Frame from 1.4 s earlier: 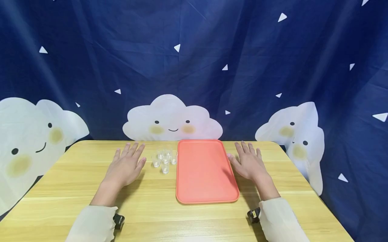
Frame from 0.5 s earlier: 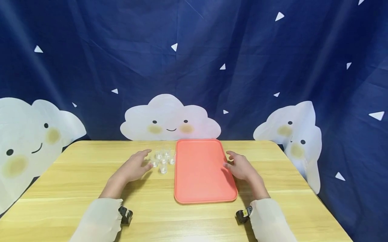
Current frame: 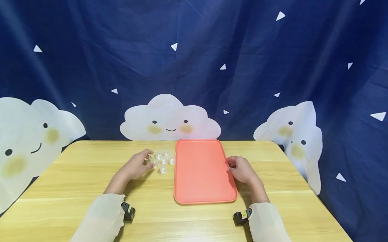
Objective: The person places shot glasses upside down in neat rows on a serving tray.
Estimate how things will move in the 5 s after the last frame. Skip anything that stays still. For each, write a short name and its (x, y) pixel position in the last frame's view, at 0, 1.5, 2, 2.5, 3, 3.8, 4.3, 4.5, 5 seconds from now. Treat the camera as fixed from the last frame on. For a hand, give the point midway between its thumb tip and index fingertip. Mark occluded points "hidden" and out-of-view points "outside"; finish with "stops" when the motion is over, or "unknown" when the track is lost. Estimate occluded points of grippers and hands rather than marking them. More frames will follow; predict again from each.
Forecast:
clear shot glass: (153, 161) (155, 143) (167, 137) (184, 137) (198, 142) (209, 148) (208, 146) (208, 147) (209, 150)
left hand: (152, 159) (153, 145) (165, 140) (183, 141) (199, 145) (210, 149) (208, 149) (207, 149) (208, 154)

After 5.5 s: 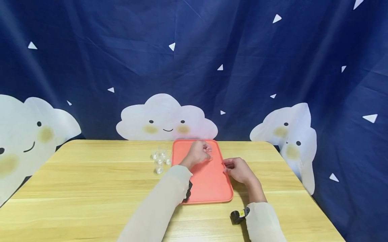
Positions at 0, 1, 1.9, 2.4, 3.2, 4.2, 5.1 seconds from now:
clear shot glass: (155, 155) (155, 155) (155, 155) (155, 155) (153, 154) (153, 151) (162, 136)
left hand: (209, 156) (211, 155) (179, 138) (156, 143) (152, 153) (153, 154) (162, 139)

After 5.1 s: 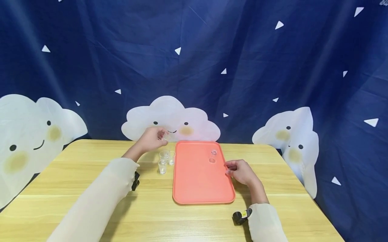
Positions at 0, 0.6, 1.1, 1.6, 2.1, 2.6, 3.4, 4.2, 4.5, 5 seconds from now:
clear shot glass: (166, 136) (185, 140) (196, 141) (194, 144) (196, 148) (199, 151) (202, 154) stops
left hand: (166, 140) (184, 143) (193, 144) (195, 144) (196, 148) (198, 152) (202, 156) (203, 157) (202, 154) (195, 146)

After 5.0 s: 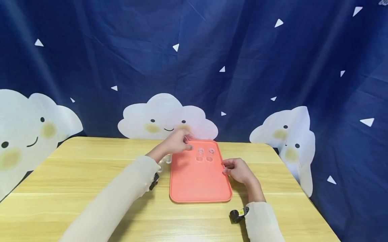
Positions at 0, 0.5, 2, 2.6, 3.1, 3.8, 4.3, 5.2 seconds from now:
clear shot glass: hidden (159, 166) (159, 165) (159, 165) (159, 165) (163, 158) (169, 146) (182, 140)
left hand: (192, 145) (169, 150) (159, 167) (160, 169) (161, 168) (165, 162) (171, 149) (184, 143)

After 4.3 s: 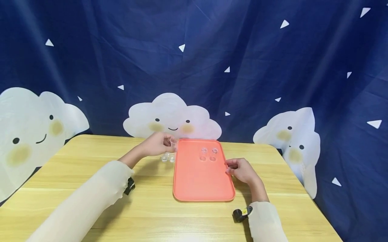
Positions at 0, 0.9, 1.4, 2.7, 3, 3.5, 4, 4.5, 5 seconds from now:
clear shot glass: (173, 145) (187, 139) (186, 141) (189, 145) (189, 146) (191, 150) (193, 153) stops
left hand: (175, 148) (188, 143) (188, 144) (188, 147) (189, 147) (191, 151) (193, 154) (193, 154) (183, 143)

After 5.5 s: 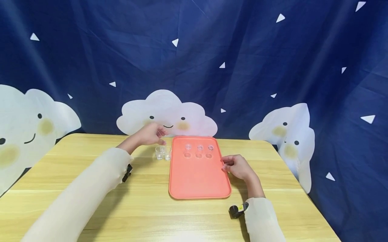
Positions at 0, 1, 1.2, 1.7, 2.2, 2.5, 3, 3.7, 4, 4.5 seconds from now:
clear shot glass: (159, 155) (159, 155) (159, 155) (159, 154) (159, 154) (157, 153) (152, 144) (161, 135) (169, 133) (181, 135)
left hand: (165, 140) (154, 152) (154, 154) (158, 156) (159, 156) (158, 156) (153, 146) (163, 136) (170, 135) (182, 138)

